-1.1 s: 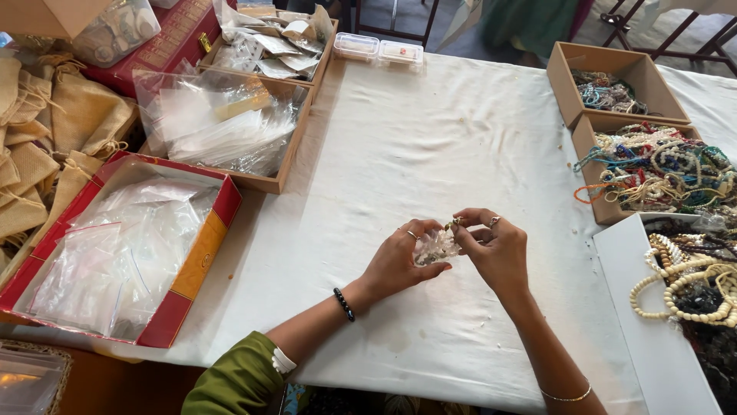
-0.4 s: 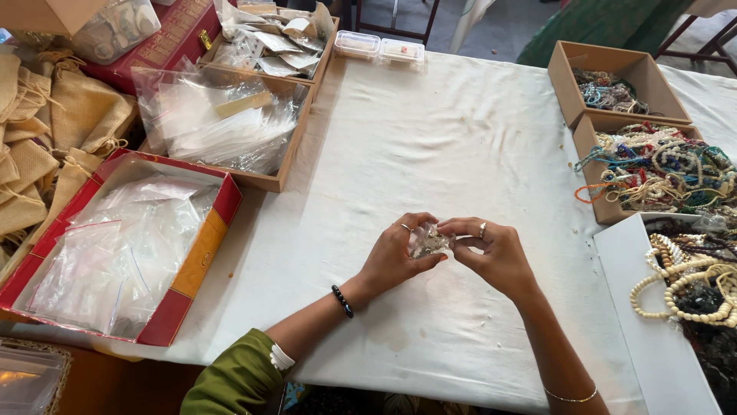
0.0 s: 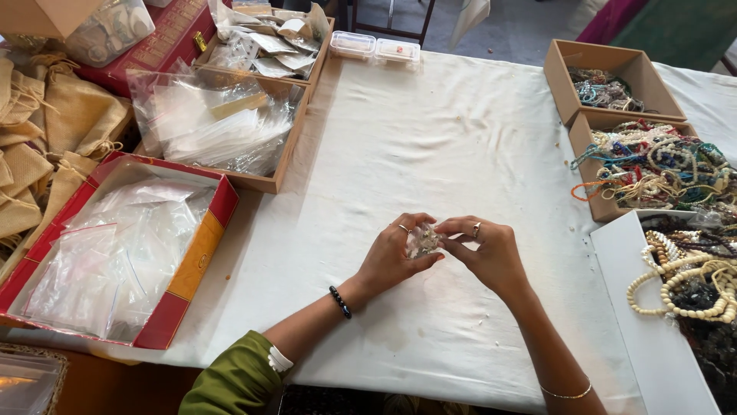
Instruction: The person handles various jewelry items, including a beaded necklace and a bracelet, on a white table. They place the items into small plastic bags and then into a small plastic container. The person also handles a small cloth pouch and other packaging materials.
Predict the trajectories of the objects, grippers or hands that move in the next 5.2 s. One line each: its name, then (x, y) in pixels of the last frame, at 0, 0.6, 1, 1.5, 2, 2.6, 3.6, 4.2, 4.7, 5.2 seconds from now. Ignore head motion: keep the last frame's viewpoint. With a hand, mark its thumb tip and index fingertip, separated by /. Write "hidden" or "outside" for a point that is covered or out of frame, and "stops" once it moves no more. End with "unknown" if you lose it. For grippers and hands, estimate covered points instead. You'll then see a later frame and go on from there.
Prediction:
left hand: (442, 256)/(430, 220) (441, 255)/(431, 219) (441, 256)/(433, 216) (441, 256)/(431, 214) (439, 251)/(427, 214) (420, 226)/(424, 224) (425, 230)/(428, 231) (424, 230)/(427, 228) (421, 250)/(421, 245) (422, 249)/(419, 244)
right hand: (442, 241)/(439, 228) (462, 250)/(444, 220) (474, 245)/(460, 208) (459, 254)/(433, 215) (436, 250)/(429, 217) (448, 228)/(450, 219) (437, 233)/(438, 231) (439, 235)/(437, 231) (440, 258)/(439, 248) (442, 251)/(444, 247)

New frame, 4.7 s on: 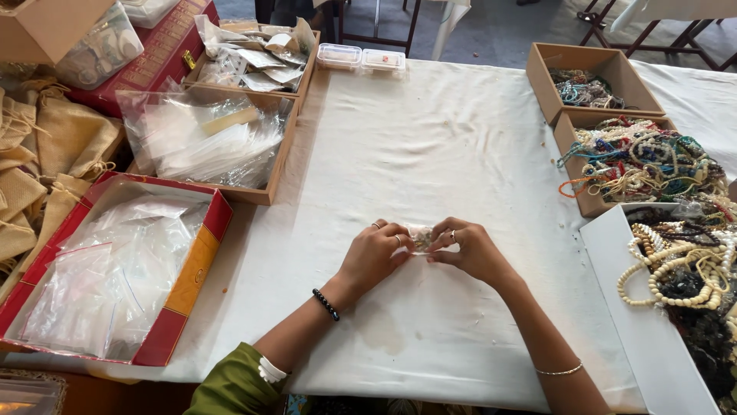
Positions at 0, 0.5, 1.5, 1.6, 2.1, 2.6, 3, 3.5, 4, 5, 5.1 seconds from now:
small clear plastic bag of beads: (420, 240) (420, 238) (420, 220) (423, 219) (425, 217) (423, 225) (444, 211) (452, 217) (443, 237) (466, 207) (466, 207)
small clear plastic container: hidden hidden outside outside outside outside (321, 244) (432, 245) (430, 255) (346, 179) (326, 170)
left hand: (410, 250)/(409, 245) (411, 249)/(408, 245) (417, 340)/(390, 317) (337, 333)/(301, 308) (34, 383)/outside (2, 389)/outside (305, 269)/(295, 245) (412, 268)/(402, 256) (416, 273)/(397, 256) (357, 217)/(339, 194) (326, 205)/(306, 181)
right hand: (429, 257)/(427, 248) (431, 250)/(433, 246) (431, 222)/(436, 212) (435, 221)/(440, 211) (437, 222)/(444, 218) (436, 227)/(439, 219) (458, 216)/(454, 211) (467, 219)/(464, 213) (456, 233)/(449, 233) (481, 206)/(485, 200) (477, 207)/(483, 202)

